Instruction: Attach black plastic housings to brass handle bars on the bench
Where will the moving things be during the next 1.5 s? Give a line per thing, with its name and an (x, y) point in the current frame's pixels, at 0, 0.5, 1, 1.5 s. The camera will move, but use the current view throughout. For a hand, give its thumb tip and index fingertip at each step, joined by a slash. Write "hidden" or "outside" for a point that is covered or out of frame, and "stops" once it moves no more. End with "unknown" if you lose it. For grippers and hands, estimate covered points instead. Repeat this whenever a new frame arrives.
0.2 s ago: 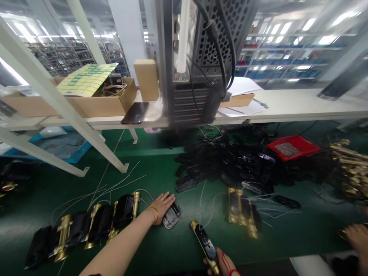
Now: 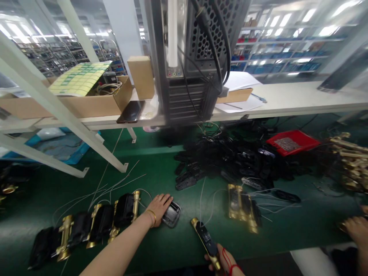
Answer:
left hand: (158, 222)/(172, 198) (162, 232)/(171, 202) (169, 230)/(170, 195) (171, 217)/(168, 194)

